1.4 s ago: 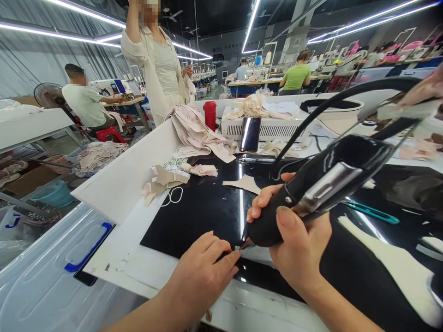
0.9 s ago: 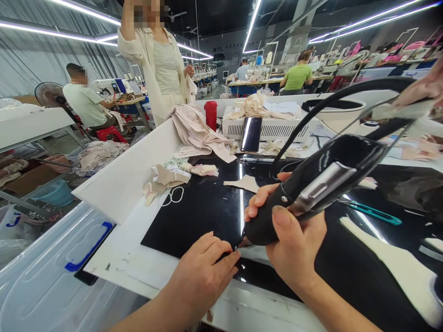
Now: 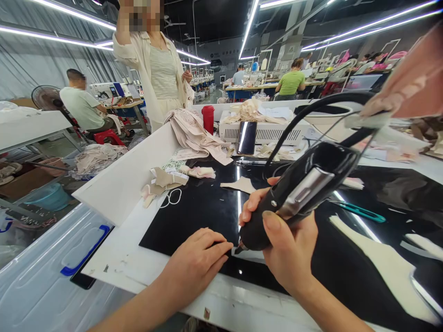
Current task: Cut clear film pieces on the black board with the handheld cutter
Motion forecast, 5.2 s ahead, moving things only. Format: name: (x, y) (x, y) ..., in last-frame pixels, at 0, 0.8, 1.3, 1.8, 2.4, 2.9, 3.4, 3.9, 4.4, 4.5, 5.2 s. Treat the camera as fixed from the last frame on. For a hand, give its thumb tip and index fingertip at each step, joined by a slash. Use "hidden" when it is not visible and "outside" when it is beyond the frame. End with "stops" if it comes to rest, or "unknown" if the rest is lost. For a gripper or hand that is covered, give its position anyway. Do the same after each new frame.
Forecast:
black handheld electric cutter: (302, 191) (402, 192) (400, 191) (377, 188) (392, 194) (371, 186) (371, 193) (364, 204) (429, 185) (436, 185) (387, 185)
clear film piece: (251, 256) (275, 268) (276, 261) (275, 257) (276, 257) (275, 256) (274, 259) (258, 264) (271, 250) (268, 247) (262, 246)
left hand: (226, 256)/(236, 248) (247, 270)/(269, 248) (255, 273)/(278, 247) (259, 272)/(281, 242) (261, 280)/(281, 242) (262, 286)/(279, 242) (261, 290)/(283, 242) (257, 289)/(281, 240) (251, 269)/(251, 254) (245, 251)/(243, 247) (272, 283)/(271, 239)
right hand: (263, 208)/(273, 185) (328, 207)/(339, 186) (328, 205)/(337, 188) (318, 199)/(330, 181) (335, 211)/(342, 189) (312, 197)/(326, 180) (312, 209)/(323, 190) (304, 221)/(308, 194) (352, 201)/(360, 181) (355, 199)/(366, 181) (328, 196)/(339, 182)

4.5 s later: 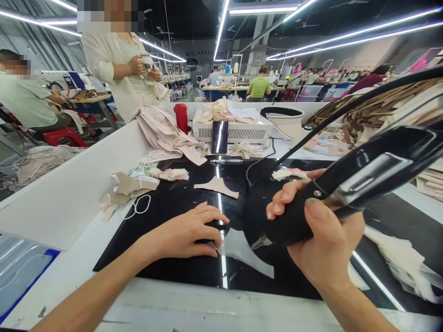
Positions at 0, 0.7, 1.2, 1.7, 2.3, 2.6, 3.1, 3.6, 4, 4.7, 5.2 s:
black handheld electric cutter: (356, 181) (325, 181) (314, 181) (315, 182) (317, 192) (334, 204) (341, 206) (371, 186) (368, 180) (347, 196) (345, 190)
clear film piece: (239, 247) (234, 247) (231, 246) (230, 246) (230, 248) (231, 247) (232, 247) (244, 243) stops
left hand: (217, 255)/(215, 250) (243, 283)/(241, 238) (240, 284)/(240, 237) (239, 283)/(238, 236) (241, 286)/(241, 235) (240, 288)/(243, 238) (239, 286)/(240, 237) (241, 280)/(245, 261) (242, 281)/(247, 266) (241, 284)/(250, 267) (232, 270)/(252, 256)
right hand: (302, 198)/(310, 179) (281, 195)/(290, 180) (270, 196)/(283, 180) (268, 197)/(281, 183) (270, 209)/(281, 191) (288, 226)/(292, 197) (288, 227)/(294, 200) (317, 199)/(330, 180) (312, 196)/(322, 178) (294, 218)/(302, 193) (291, 209)/(304, 188)

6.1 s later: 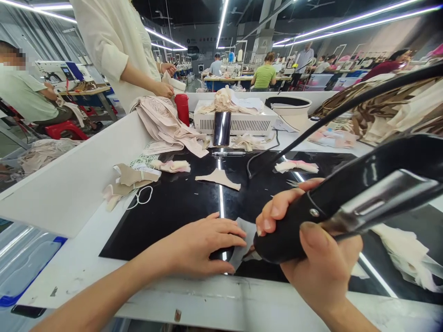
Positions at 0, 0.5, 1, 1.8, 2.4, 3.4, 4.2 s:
black handheld electric cutter: (353, 196) (391, 182) (389, 171) (388, 173) (395, 169) (409, 151) (409, 151)
clear film piece: (243, 238) (243, 237) (242, 244) (245, 241) (250, 237) (241, 238) (228, 218)
left hand: (233, 275)/(253, 252) (236, 276)/(245, 254) (247, 282)/(255, 236) (244, 276)/(257, 241) (243, 276)/(258, 243) (229, 230)/(228, 232) (233, 220)/(228, 211)
right hand: (296, 218)/(302, 189) (313, 201)/(322, 177) (310, 190)/(323, 172) (314, 186)/(329, 171) (324, 179)/(342, 166) (361, 238)/(350, 207) (235, 210)/(239, 218)

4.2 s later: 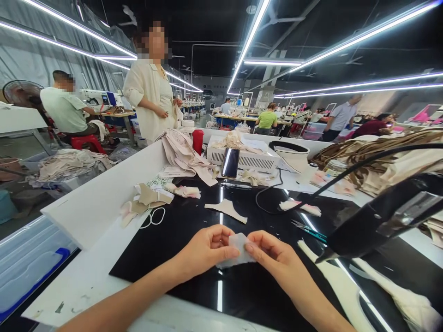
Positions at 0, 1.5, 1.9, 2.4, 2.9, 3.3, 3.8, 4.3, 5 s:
clear film piece: (237, 250) (226, 206) (225, 208) (224, 209) (222, 210) (225, 213) (224, 207) stops
left hand: (243, 252)/(236, 243) (223, 200)/(220, 200) (221, 205)/(219, 206) (219, 205)/(217, 208) (217, 206)/(215, 208) (223, 211)/(224, 213) (217, 209)/(226, 209) (213, 203)/(221, 203) (320, 311)/(336, 323)
right hand: (245, 242)/(247, 252) (232, 203)/(235, 206) (231, 208)/(231, 213) (232, 209)/(230, 213) (230, 210)/(228, 213) (230, 210)/(229, 214) (229, 207)/(227, 205) (271, 312)/(258, 316) (348, 301)/(340, 317)

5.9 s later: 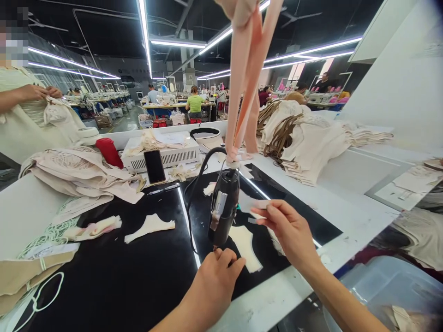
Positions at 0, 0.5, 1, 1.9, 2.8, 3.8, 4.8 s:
clear film piece: (253, 206) (225, 278) (193, 305) (167, 293) (180, 300) (177, 270) (177, 270)
clear film piece: hidden hidden hidden hidden hidden (276, 232) (289, 225)
left hand: (225, 272)/(242, 264) (228, 261)/(240, 276) (198, 280)/(196, 281) (166, 269)/(159, 277) (168, 271)/(172, 281) unknown
right hand: (267, 204)/(262, 209) (263, 299)/(256, 310) (218, 273)/(204, 269) (192, 291)/(195, 303) (186, 284)/(188, 293) (238, 260)/(229, 260) (289, 203)/(285, 207)

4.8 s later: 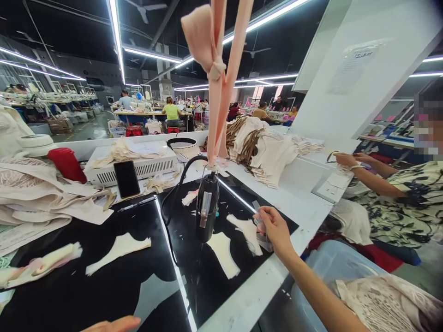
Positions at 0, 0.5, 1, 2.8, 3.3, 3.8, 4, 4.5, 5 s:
clear film piece: (261, 227) (260, 219) (193, 312) outside outside outside outside outside outside
right hand: (259, 207)/(257, 211) (261, 196)/(256, 197) (205, 297)/(205, 305) unknown

